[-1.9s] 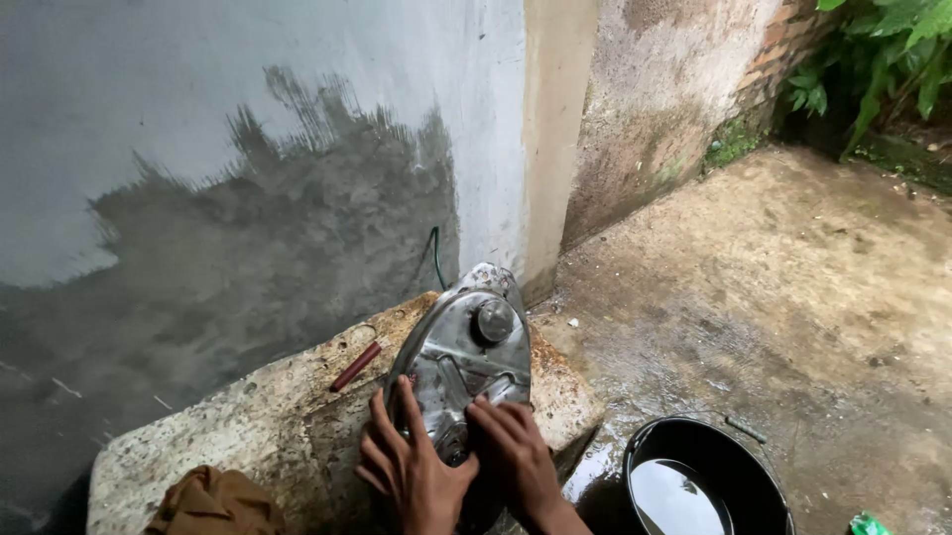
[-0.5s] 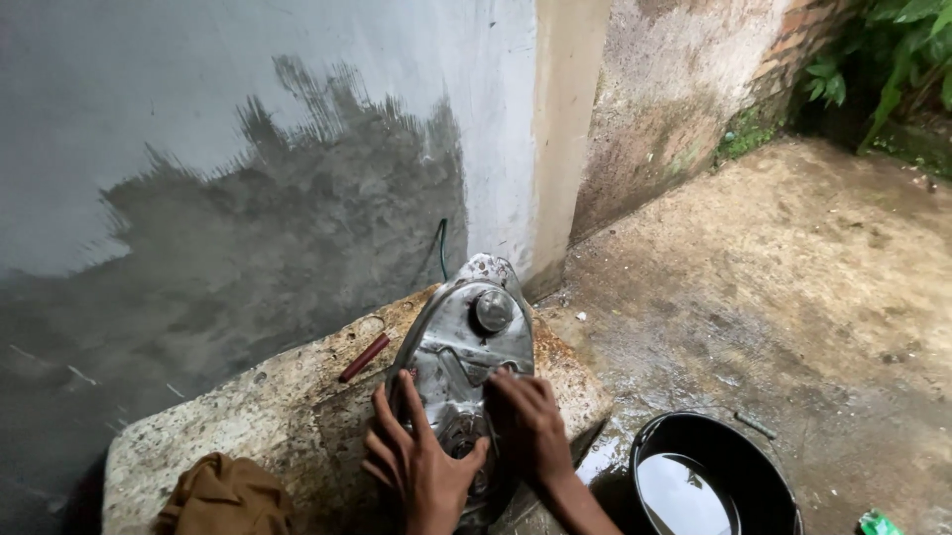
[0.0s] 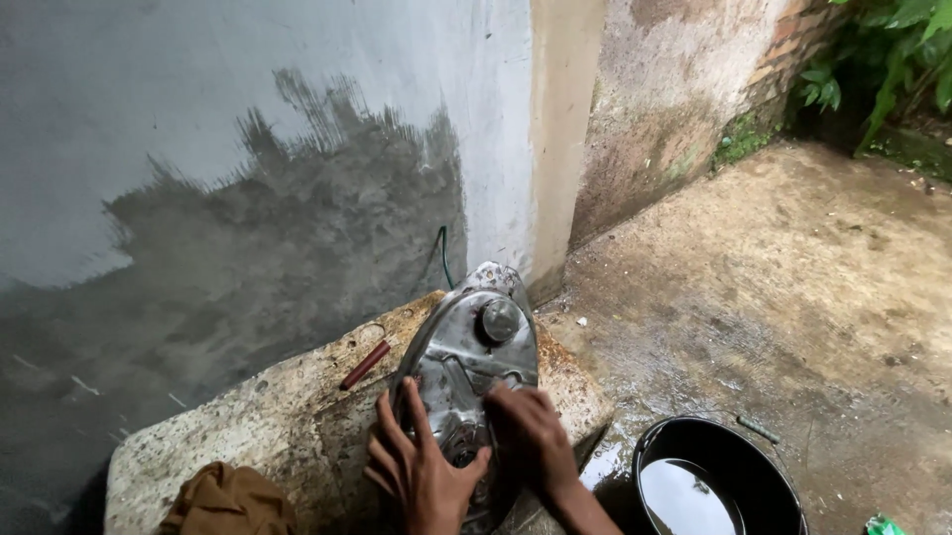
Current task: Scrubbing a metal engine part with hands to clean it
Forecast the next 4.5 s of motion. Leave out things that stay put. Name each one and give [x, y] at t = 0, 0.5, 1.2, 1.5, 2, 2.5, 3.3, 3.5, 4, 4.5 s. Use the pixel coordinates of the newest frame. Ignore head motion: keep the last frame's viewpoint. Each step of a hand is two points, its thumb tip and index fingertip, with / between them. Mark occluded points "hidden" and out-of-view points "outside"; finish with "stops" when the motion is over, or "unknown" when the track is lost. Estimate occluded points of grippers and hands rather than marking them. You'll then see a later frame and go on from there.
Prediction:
right hand: [490, 420]/[485, 395] [479, 438]/[473, 405] [499, 419]/[495, 381] [497, 410]/[494, 382] [492, 423]/[485, 390] [480, 446]/[471, 405] [488, 426]/[484, 389] [499, 411]/[498, 376] [484, 428]/[479, 399] [483, 443]/[473, 406]

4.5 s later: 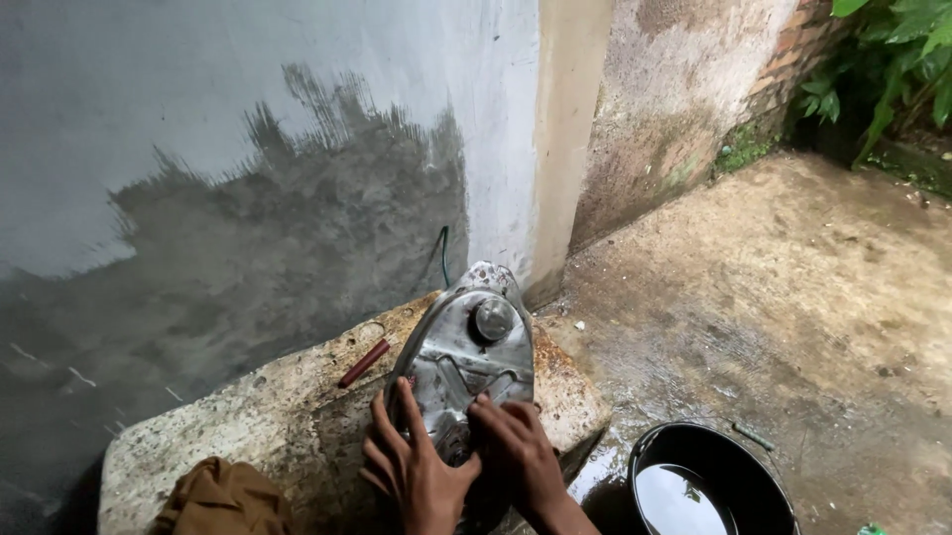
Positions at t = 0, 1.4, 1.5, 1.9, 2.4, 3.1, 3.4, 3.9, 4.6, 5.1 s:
gray metal fuel tank: [461, 394] [464, 396] [462, 394] [463, 397] [462, 397] [464, 401] [477, 410] [501, 405] [491, 399] [503, 421]
small dark piece of sandpaper: hidden hidden hidden [505, 385] [499, 383] [560, 356] [590, 342] [621, 370] [603, 403] [610, 381]
left hand: [475, 453]/[404, 384] [482, 447]/[413, 388] [490, 445]/[409, 389] [491, 456]/[416, 390] [493, 449]/[412, 393] [475, 455]/[406, 376] [475, 462]/[447, 344] [445, 408]/[407, 413] [460, 363]/[414, 353] [468, 400]/[423, 362]
right hand: [481, 443]/[472, 406] [486, 434]/[477, 398] [489, 432]/[482, 399] [486, 419]/[493, 397] [493, 419]/[495, 387] [540, 388]/[535, 363] [603, 344]/[588, 335] [625, 373]/[611, 365] [605, 413]/[601, 408] [619, 382]/[601, 373]

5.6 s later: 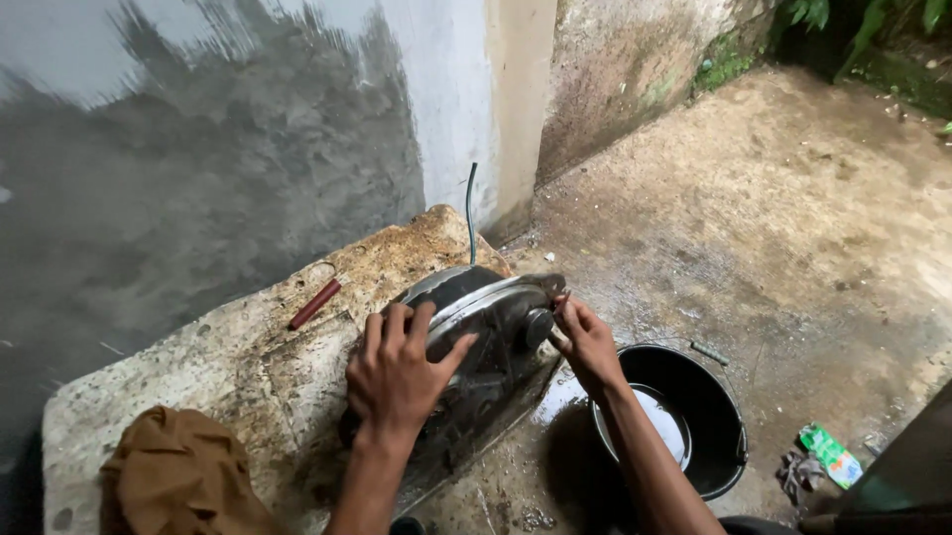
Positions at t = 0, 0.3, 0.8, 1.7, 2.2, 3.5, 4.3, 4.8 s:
gray metal fuel tank: [458, 357] [453, 360] [438, 355] [423, 349] [423, 344] [427, 345] [432, 353] [432, 353]
small dark piece of sandpaper: [561, 302] [644, 374] hidden hidden [472, 349] hidden hidden hidden
left hand: [472, 339]/[425, 307] [445, 326]/[401, 311] [418, 304]/[362, 314] [416, 303]/[380, 263] [430, 312]/[386, 268] [432, 314]/[394, 266] [437, 314]/[398, 267] [436, 315]/[403, 268]
right hand: [567, 305]/[552, 299] [648, 373]/[650, 371] [692, 485]/[679, 473] [506, 350]/[499, 328] [477, 370]/[471, 346] [464, 378]/[464, 348] [458, 380]/[455, 357] [454, 387]/[446, 357]

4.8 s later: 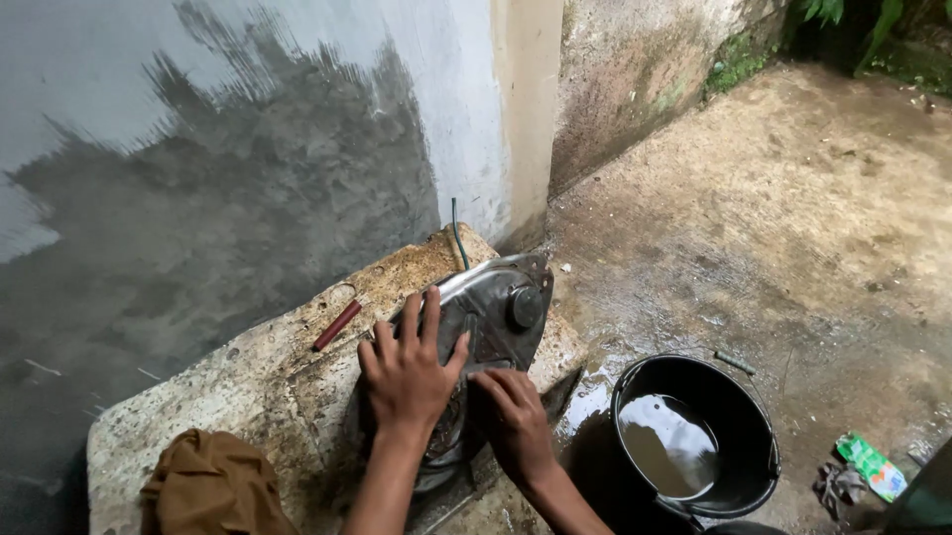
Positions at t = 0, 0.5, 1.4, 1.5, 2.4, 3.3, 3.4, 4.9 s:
right hand: [481, 404]/[472, 374] [494, 395]/[488, 370] [486, 399]/[478, 371] [490, 404]/[480, 371] [509, 398]/[498, 371] [477, 390]/[474, 362] [487, 387]/[485, 357] [484, 379]/[483, 358]

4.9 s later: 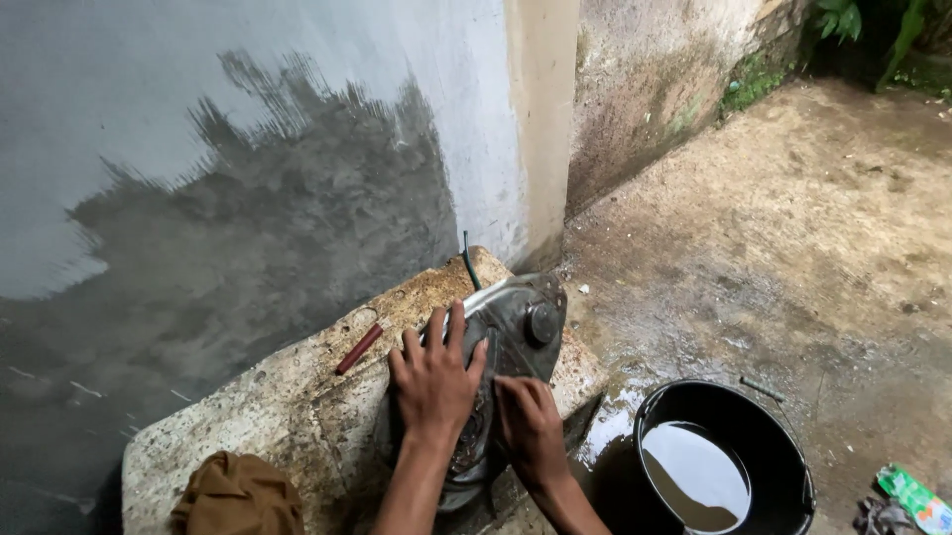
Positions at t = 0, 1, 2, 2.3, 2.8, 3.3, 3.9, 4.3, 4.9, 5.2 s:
small dark piece of sandpaper: hidden [494, 348] [503, 357] [503, 351] [504, 343] [494, 368] [496, 376] [496, 375] [495, 374] [497, 360]
right hand: [498, 401]/[496, 380] [497, 358]/[499, 345] [505, 368]/[512, 360] [503, 370]/[511, 356] [505, 354]/[510, 348] [497, 380]/[503, 373] [496, 389]/[499, 381] [495, 380]/[500, 370] [495, 392]/[501, 379] [499, 379]/[502, 370]

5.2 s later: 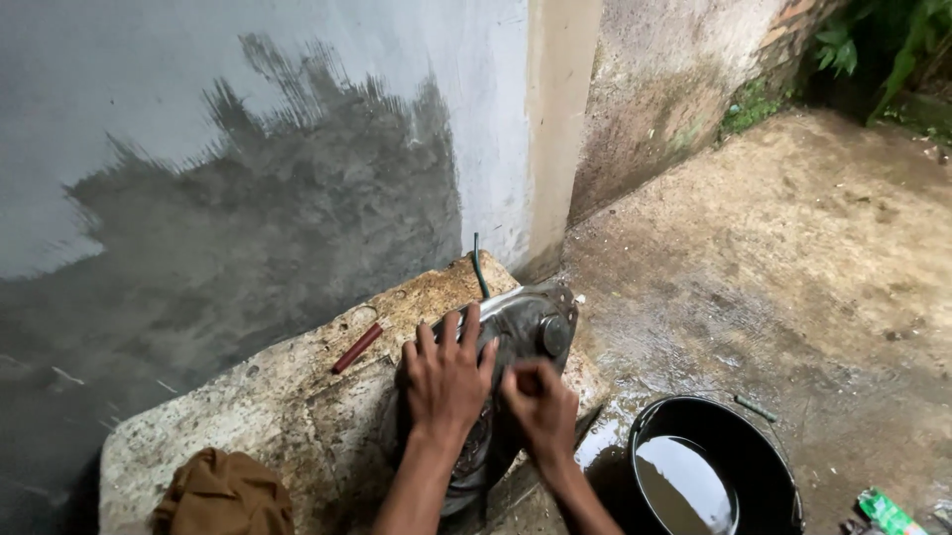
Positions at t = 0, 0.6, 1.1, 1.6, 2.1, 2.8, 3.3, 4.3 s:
small dark piece of sandpaper: [507, 364] [512, 337] stops
right hand: [508, 382]/[513, 373] [511, 350]/[518, 342] [510, 389]/[514, 380] [510, 389]/[511, 381] [512, 352]/[518, 339] [511, 350]/[514, 336] [508, 388]/[511, 371] [507, 350]/[513, 333]

